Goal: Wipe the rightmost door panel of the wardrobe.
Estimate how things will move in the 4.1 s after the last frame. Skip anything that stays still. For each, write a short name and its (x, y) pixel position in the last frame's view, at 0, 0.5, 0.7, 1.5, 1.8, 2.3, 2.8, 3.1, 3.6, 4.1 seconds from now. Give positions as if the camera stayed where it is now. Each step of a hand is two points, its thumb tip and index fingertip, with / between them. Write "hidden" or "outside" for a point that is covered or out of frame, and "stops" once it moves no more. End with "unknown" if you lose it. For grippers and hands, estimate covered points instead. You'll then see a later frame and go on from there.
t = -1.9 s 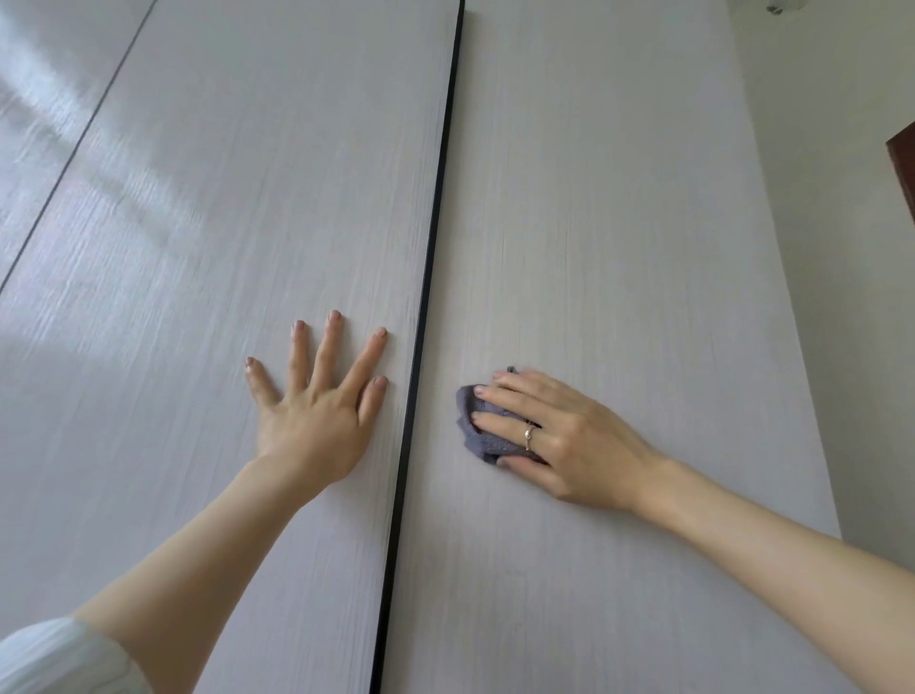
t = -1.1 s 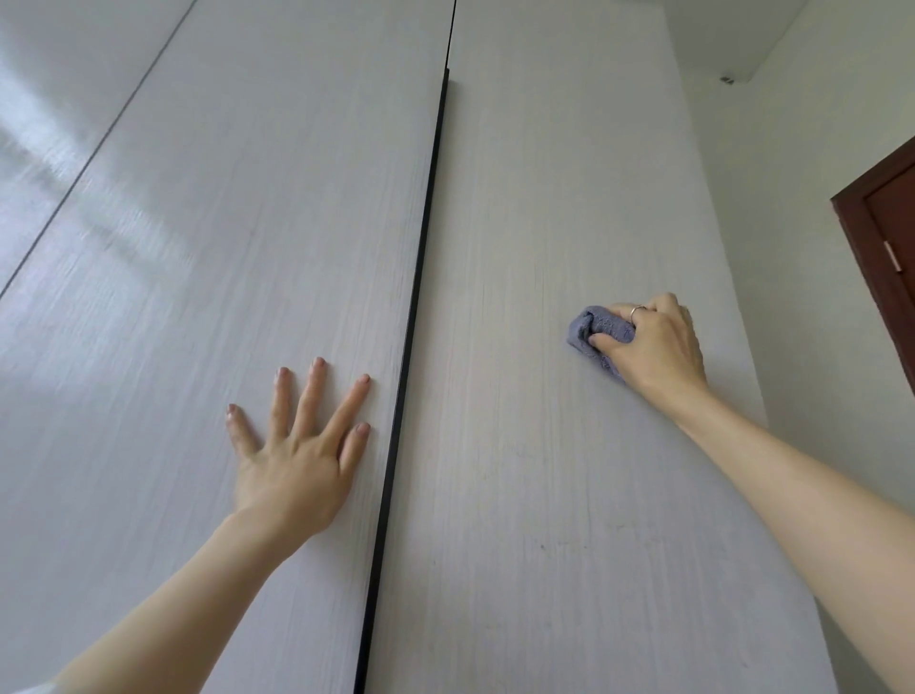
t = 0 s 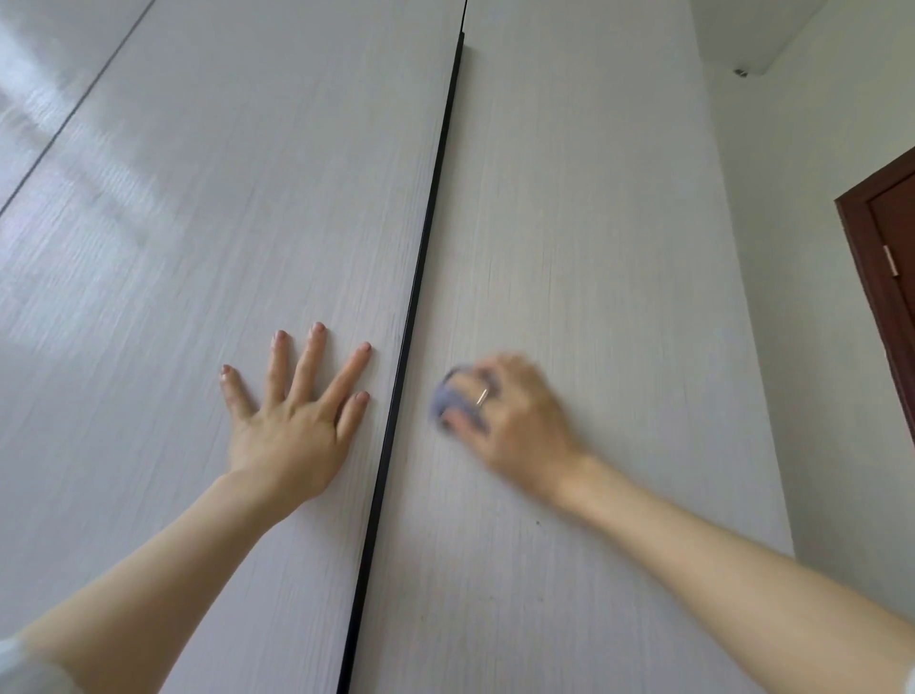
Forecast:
purple-gray cleaning cloth: (457, 399) (564, 283) (430, 415) (552, 350) (511, 486) (514, 451) (642, 406) (570, 505) (427, 522) (422, 596)
left hand: (356, 389)/(353, 330) (357, 388)/(356, 332) (358, 389)/(356, 332) (355, 396)/(357, 342) (354, 401)/(355, 348) (353, 408)/(353, 357) (348, 423)/(348, 371) (347, 449)/(345, 393) (339, 463)/(341, 405) (337, 468)/(339, 410)
right hand: (450, 397)/(453, 386) (553, 286)/(581, 285) (434, 423)/(433, 386) (553, 363)/(565, 332) (507, 494)/(509, 440) (515, 464)/(515, 420) (646, 418)/(654, 385) (576, 511)/(569, 477) (442, 509)/(431, 484) (444, 569)/(430, 556)

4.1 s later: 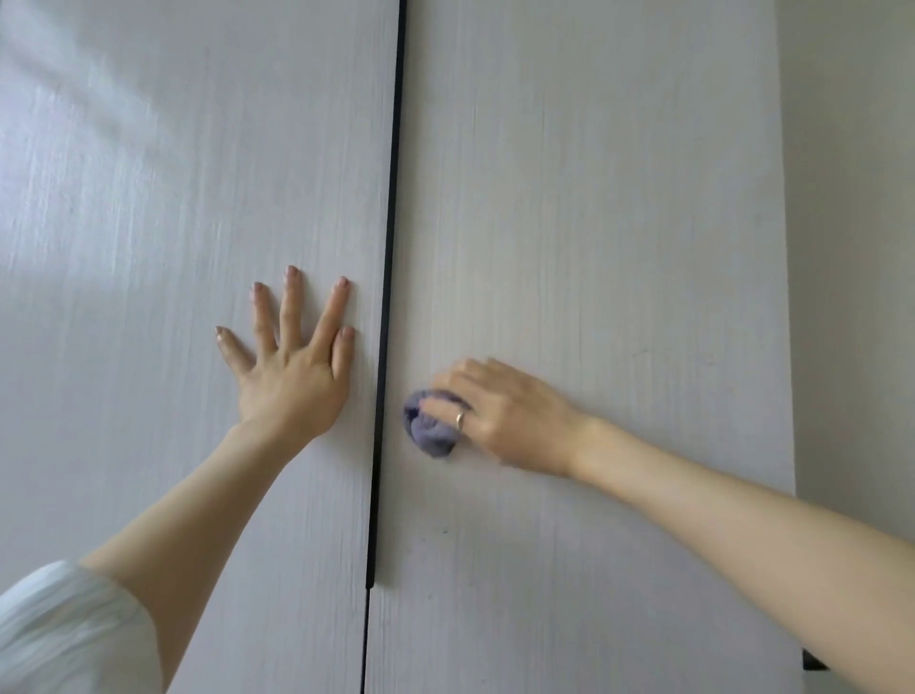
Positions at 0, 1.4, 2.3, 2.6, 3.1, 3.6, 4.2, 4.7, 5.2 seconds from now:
purple-gray cleaning cloth: (433, 424) (640, 443) (750, 275) (748, 389) (740, 421) (753, 455) (594, 501) (571, 469) (482, 507)
left hand: (346, 327)/(339, 276) (348, 369)/(339, 321) (347, 376)/(339, 329) (344, 380)/(339, 331) (345, 415)/(344, 364) (347, 433)/(344, 381) (344, 438)/(341, 385) (345, 445)/(342, 393) (341, 458)/(341, 405)
right hand: (450, 402)/(438, 394) (670, 447)/(635, 417) (787, 293)/(756, 256) (776, 410)/(752, 370) (757, 439)/(743, 398) (753, 473)/(755, 431) (598, 506)/(594, 475) (577, 485)/(583, 443) (493, 512)/(487, 476)

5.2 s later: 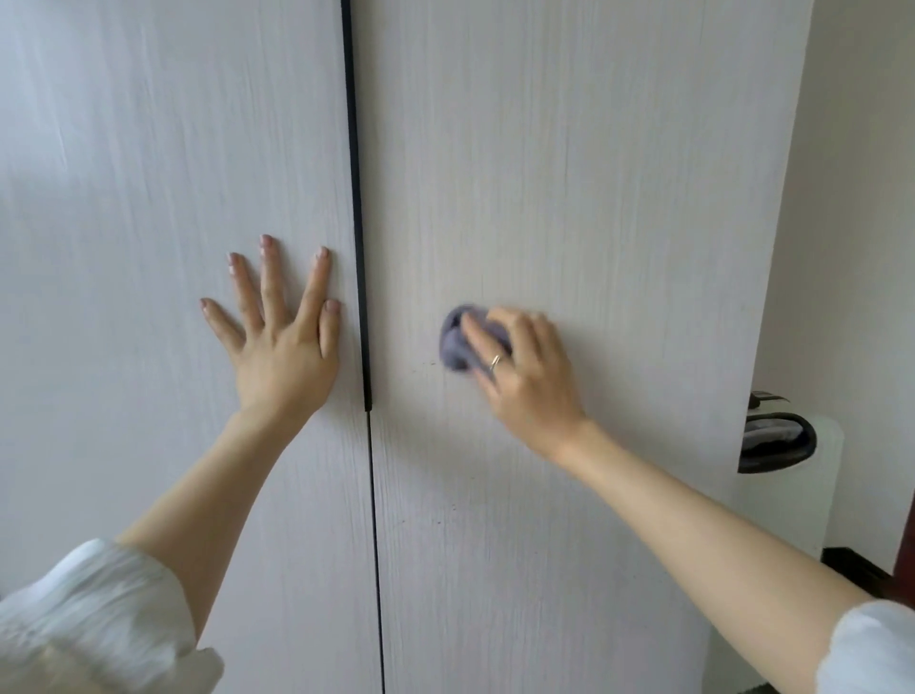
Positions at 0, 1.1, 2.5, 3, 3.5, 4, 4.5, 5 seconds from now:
purple-gray cleaning cloth: (466, 339) (401, 435) (513, 431) (557, 458) (604, 475) (627, 515) (660, 538) (690, 458)
left hand: (327, 301)/(320, 251) (323, 359)/(315, 307) (329, 426)/(318, 376) (336, 443)/(319, 395) (341, 457)/(323, 408) stops
right hand: (476, 344)/(470, 311) (416, 425)/(399, 407) (519, 429)/(513, 410) (569, 458)/(555, 434) (620, 478)/(604, 454) (639, 525)/(624, 493) (691, 559)/(665, 523) (709, 476)/(698, 445)

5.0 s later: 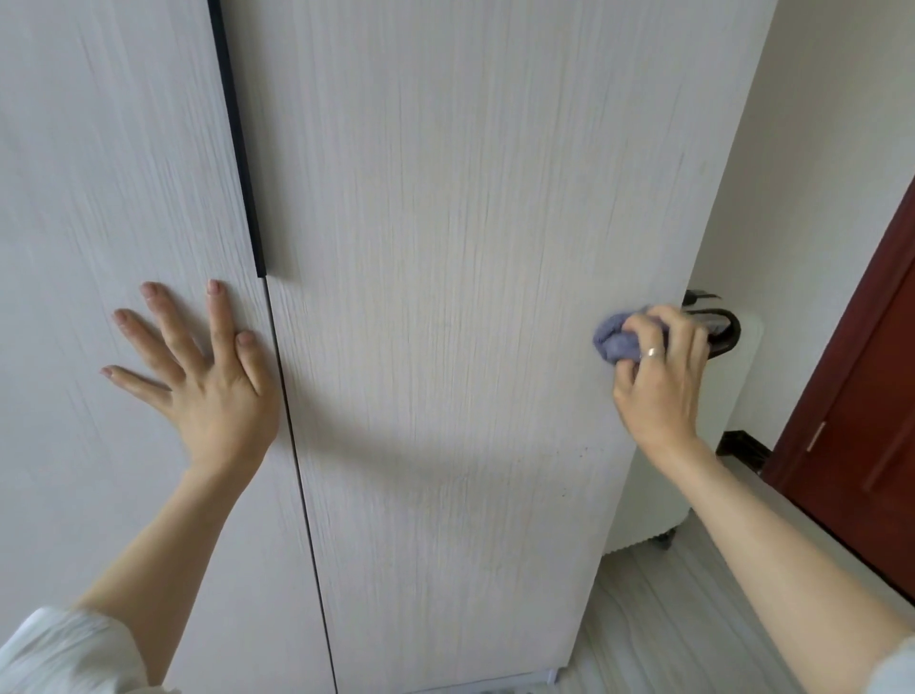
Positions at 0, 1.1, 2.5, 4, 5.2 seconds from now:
purple-gray cleaning cloth: (625, 338) (582, 440) (435, 520) (338, 591) (453, 517)
left hand: (240, 336)/(215, 282) (260, 423)/(239, 375) (266, 449)/(251, 401) (269, 502)/(264, 461) (283, 532)/(255, 497)
right hand: (640, 356)/(634, 324) (580, 442)/(593, 421) (454, 507)/(427, 492) (338, 578)/(329, 567) (466, 511)/(454, 497)

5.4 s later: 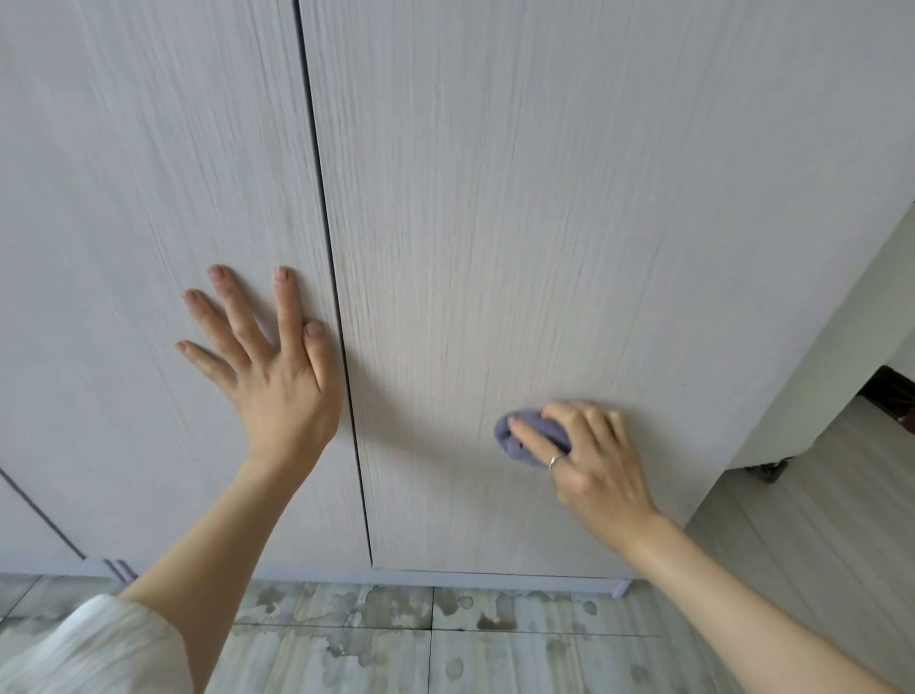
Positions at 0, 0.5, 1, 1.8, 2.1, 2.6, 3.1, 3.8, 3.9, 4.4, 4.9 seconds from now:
purple-gray cleaning cloth: (529, 436) (525, 269) (604, 313) (612, 360) (542, 470) (547, 470) (642, 462) (687, 484) (708, 443) (607, 378) (632, 301)
left hand: (306, 322)/(269, 257) (307, 323)/(267, 262) (310, 326)/(278, 266) (309, 328)/(274, 270) (311, 330)/(274, 271) (310, 329)/(271, 275) (312, 333)/(273, 284) (312, 339)/(271, 293) (312, 340)/(270, 295) (317, 342)/(275, 293) (323, 342)/(282, 289)
right hand: (548, 429)/(519, 404) (536, 269)/(533, 231) (624, 310)/(605, 277) (625, 367)/(615, 342) (559, 454)/(536, 442) (565, 458)/(541, 450) (671, 466)/(644, 438) (695, 502)/(692, 466) (713, 450)/(720, 420) (617, 373)/(595, 349) (648, 306)/(648, 263)

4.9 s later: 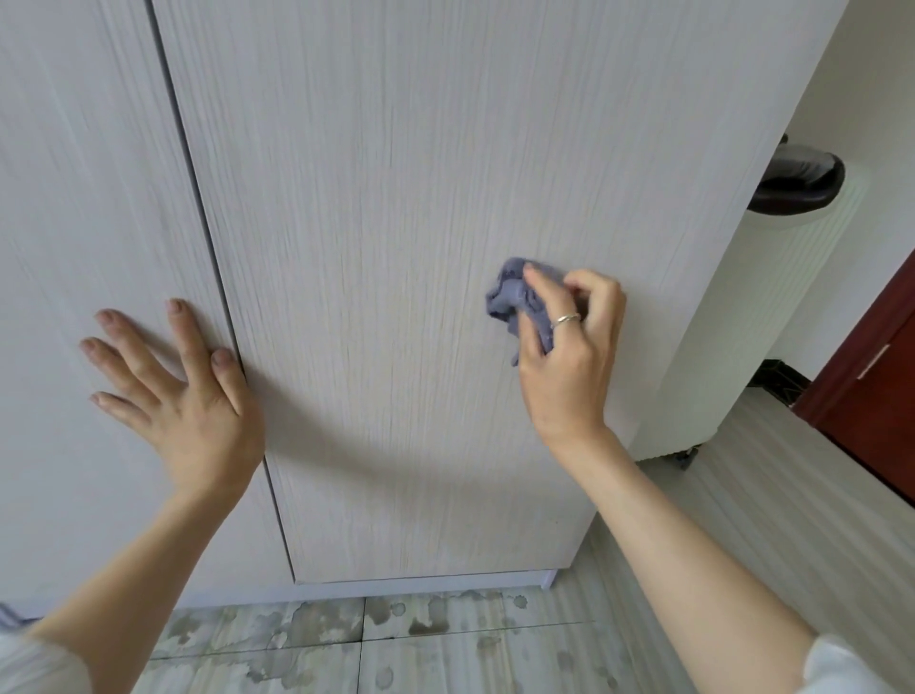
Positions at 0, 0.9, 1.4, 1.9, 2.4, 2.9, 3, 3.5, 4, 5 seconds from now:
purple-gray cleaning cloth: (522, 302) (549, 412) (519, 459) (447, 478) (455, 485) (441, 500) (434, 517) (403, 537) (459, 495) (502, 458)
left hand: (218, 348)/(169, 293) (218, 354)/(170, 298) (265, 414)/(221, 356) (372, 443)/(386, 439) (420, 479)/(404, 487) (386, 473)/(416, 465) (384, 465)/(411, 469) (383, 437)/(395, 451) (440, 497)/(443, 463) (318, 399)/(209, 442)
right hand: (535, 306)/(534, 266) (556, 413)/(541, 385) (539, 423)/(499, 433) (440, 455)/(430, 452) (476, 451)/(465, 463) (489, 468)/(470, 487) (484, 477)/(469, 490) (391, 566)/(402, 537) (441, 476)/(441, 470) (526, 479)/(506, 421)

